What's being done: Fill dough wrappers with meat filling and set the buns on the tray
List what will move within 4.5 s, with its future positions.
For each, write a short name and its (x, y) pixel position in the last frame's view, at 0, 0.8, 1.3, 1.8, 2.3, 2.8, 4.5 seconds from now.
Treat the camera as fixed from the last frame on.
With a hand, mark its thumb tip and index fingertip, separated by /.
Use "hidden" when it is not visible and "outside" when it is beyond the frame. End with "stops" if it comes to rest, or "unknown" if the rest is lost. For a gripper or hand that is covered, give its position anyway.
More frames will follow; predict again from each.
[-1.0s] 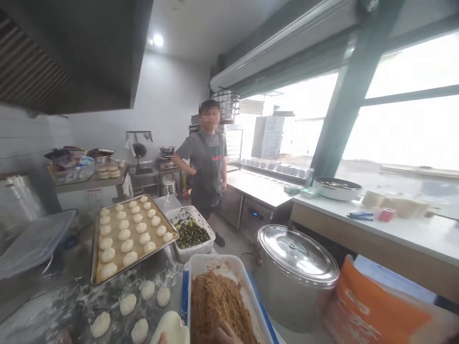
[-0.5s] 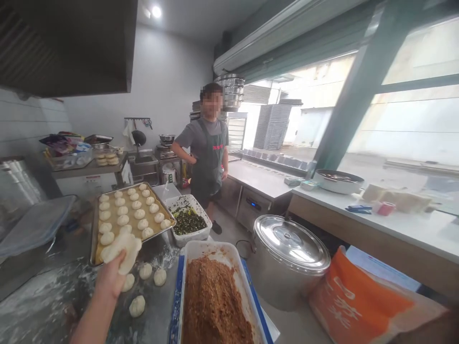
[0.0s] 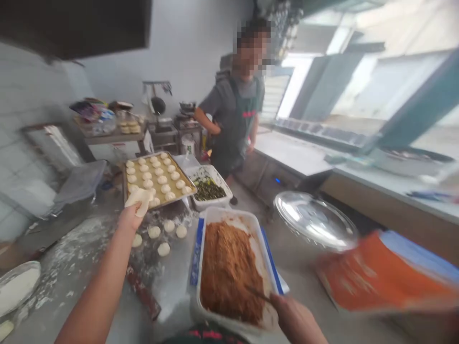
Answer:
round flat dough wrapper: (139, 200) (192, 274) (194, 274) (194, 276) (194, 275) (195, 276) (197, 267)
metal filling spatula: (258, 293) (255, 305) (250, 302) (247, 305) (246, 305) (245, 304) (238, 289)
left hand: (141, 202)/(138, 193) (185, 262)/(194, 258) (191, 266)/(198, 262) (189, 268)/(196, 263) (190, 268)/(196, 263) (192, 267)/(197, 263) (193, 255)/(198, 253)
right hand: (286, 312)/(270, 311) (268, 307)/(271, 319) (262, 308)/(261, 316) (255, 312)/(254, 321) (250, 309)/(253, 319) (252, 309)/(255, 318) (240, 292)/(245, 304)

